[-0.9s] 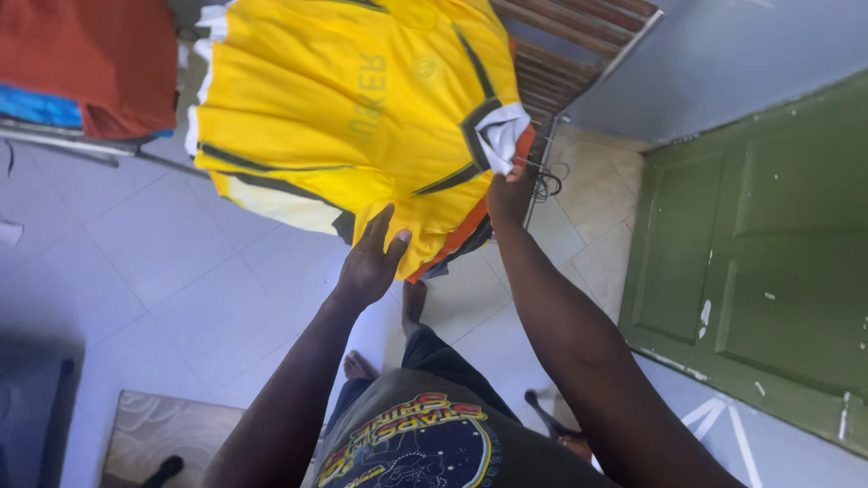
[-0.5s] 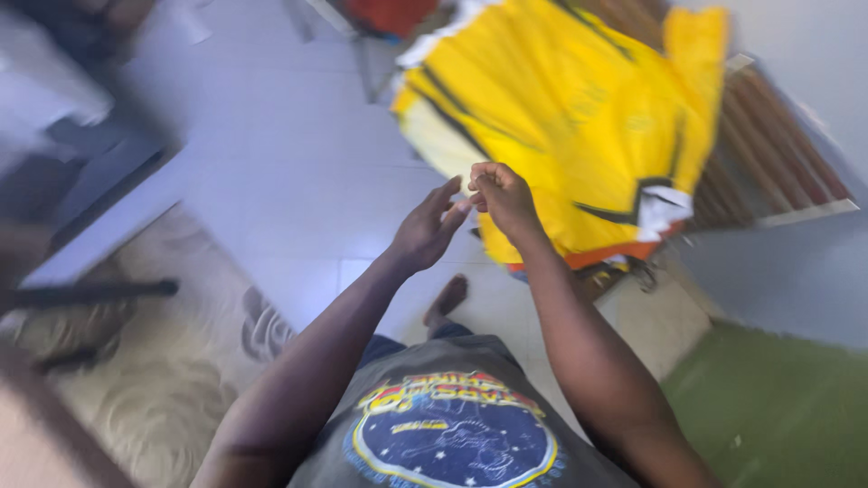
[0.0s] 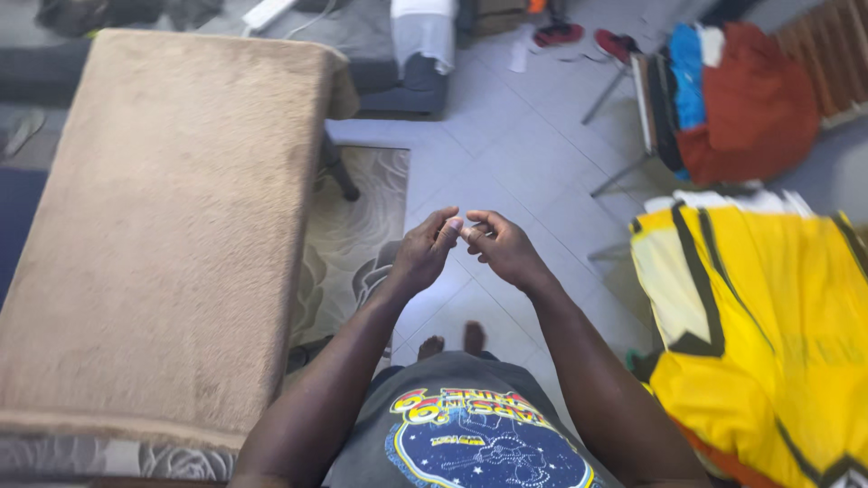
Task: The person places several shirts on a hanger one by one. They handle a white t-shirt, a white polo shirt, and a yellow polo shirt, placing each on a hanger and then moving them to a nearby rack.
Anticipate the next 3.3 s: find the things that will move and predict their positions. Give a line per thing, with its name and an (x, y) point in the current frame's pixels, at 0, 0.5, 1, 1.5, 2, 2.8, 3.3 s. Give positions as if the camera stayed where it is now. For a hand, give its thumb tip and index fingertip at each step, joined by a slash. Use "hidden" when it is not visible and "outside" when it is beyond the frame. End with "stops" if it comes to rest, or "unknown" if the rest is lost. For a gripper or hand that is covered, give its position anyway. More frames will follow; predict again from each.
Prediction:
thin wire hanger: hidden hidden hidden hidden (348, 126) (409, 146) (286, 181)
left hand: (459, 219)/(457, 207) (284, 283)/(296, 274) (305, 250)/(314, 245) (333, 195)/(340, 187) (344, 184)/(350, 176) (354, 167)/(358, 162) (326, 168)/(337, 164)
right hand: (467, 228)/(468, 216) (311, 247)/(317, 232) (333, 229)/(340, 221) (362, 180)/(360, 185) (408, 187)/(405, 198) (472, 193)/(467, 196) (463, 170)/(459, 180)

